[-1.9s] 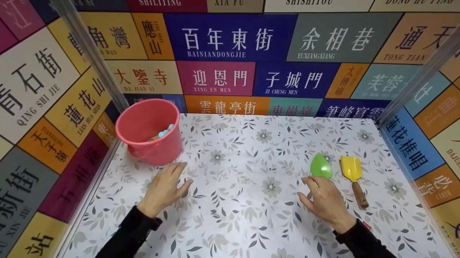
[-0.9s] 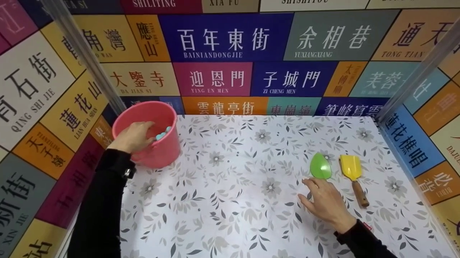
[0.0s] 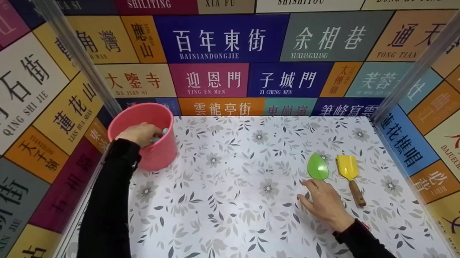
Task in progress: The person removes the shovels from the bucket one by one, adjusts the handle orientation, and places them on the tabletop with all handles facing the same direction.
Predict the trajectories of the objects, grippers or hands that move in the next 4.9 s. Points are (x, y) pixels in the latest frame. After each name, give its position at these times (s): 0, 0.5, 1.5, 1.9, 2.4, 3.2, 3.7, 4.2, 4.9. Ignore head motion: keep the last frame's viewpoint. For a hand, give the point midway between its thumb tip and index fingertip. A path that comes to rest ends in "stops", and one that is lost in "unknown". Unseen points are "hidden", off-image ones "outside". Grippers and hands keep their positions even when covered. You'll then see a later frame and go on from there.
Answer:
light blue trowel: (165, 131) (165, 131) (139, 137) (141, 137) (145, 135) (145, 135) (160, 125) (203, 138) (246, 168)
left hand: (163, 139) (162, 140) (149, 137) (147, 134) (143, 126) (141, 126) (156, 122) (204, 143) (247, 177)
right hand: (304, 186) (304, 187) (305, 187) (304, 187) (306, 186) (307, 184) (308, 176) (297, 165) (282, 152)

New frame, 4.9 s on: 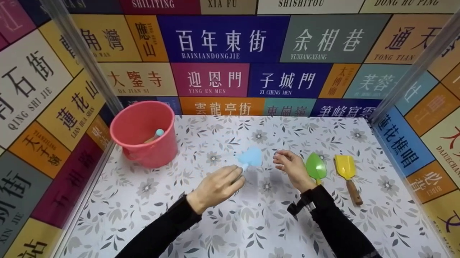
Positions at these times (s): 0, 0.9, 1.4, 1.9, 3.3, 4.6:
light blue trowel: (245, 165) (258, 173) (263, 166) (264, 169) (264, 165) (259, 161)
left hand: (246, 174) (257, 185) (255, 179) (255, 183) (262, 188) (266, 185)
right hand: (281, 151) (272, 154) (283, 144) (285, 143) (286, 141) (261, 164)

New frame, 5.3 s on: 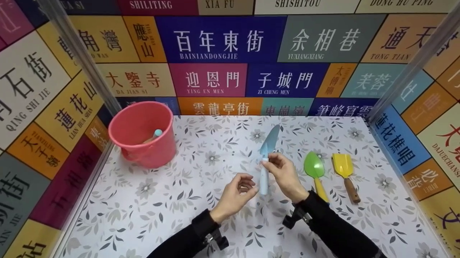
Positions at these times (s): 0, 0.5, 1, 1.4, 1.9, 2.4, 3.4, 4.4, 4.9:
light blue trowel: (265, 158) (280, 158) (288, 165) (290, 169) (286, 173) stops
left hand: (259, 180) (222, 183) (204, 191) (202, 194) (201, 194) (200, 195) (200, 196) (196, 185) (182, 154)
right hand: (268, 158) (282, 159) (290, 165) (293, 169) (290, 173) (289, 174) (288, 174) (292, 170) (297, 174)

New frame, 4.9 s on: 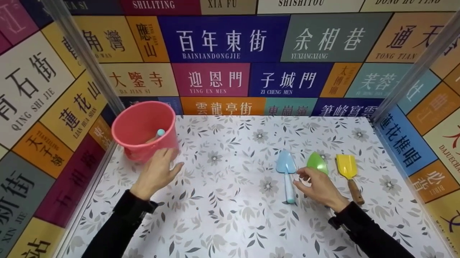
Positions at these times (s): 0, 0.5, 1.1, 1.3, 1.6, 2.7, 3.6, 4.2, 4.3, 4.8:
light blue trowel: (160, 133) (160, 133) (160, 133) (160, 133) (160, 133) (162, 132) (155, 131) (150, 130) stops
left hand: (184, 154) (169, 125) (163, 125) (165, 127) (166, 130) (166, 136) (159, 130) (146, 125) stops
right hand: (299, 175) (298, 192) (297, 200) (296, 200) (296, 200) (297, 202) (297, 201) (296, 203) (295, 202) (297, 190)

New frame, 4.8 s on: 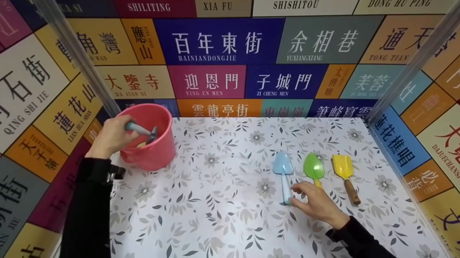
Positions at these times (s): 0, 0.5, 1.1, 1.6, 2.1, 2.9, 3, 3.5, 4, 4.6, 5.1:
light blue trowel: (146, 132) (150, 131) (170, 141) (193, 151) (221, 160) (253, 182) (256, 183) (259, 182) (266, 172) stops
left hand: (140, 127) (145, 128) (165, 143) (188, 155) (221, 165) (258, 191) (260, 193) (261, 195) (267, 195) (261, 182) (261, 182)
right hand: (294, 191) (298, 175) (296, 174) (295, 173) (284, 167) (268, 163) (267, 165) (269, 167) (279, 153) stops

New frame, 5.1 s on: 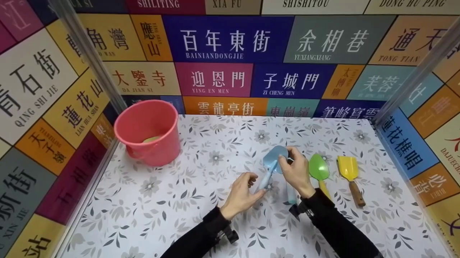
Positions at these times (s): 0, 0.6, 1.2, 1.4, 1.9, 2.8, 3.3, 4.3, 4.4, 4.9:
light blue trowel: (271, 169) (266, 170) (266, 170) (266, 170) (267, 170) (254, 165) (255, 163) (260, 173) stops
left hand: (266, 181) (268, 179) (267, 179) (267, 179) (267, 179) (257, 174) (259, 171) (268, 178) stops
right hand: (285, 150) (279, 152) (279, 152) (279, 152) (280, 154) (311, 182) (321, 190) (327, 198) stops

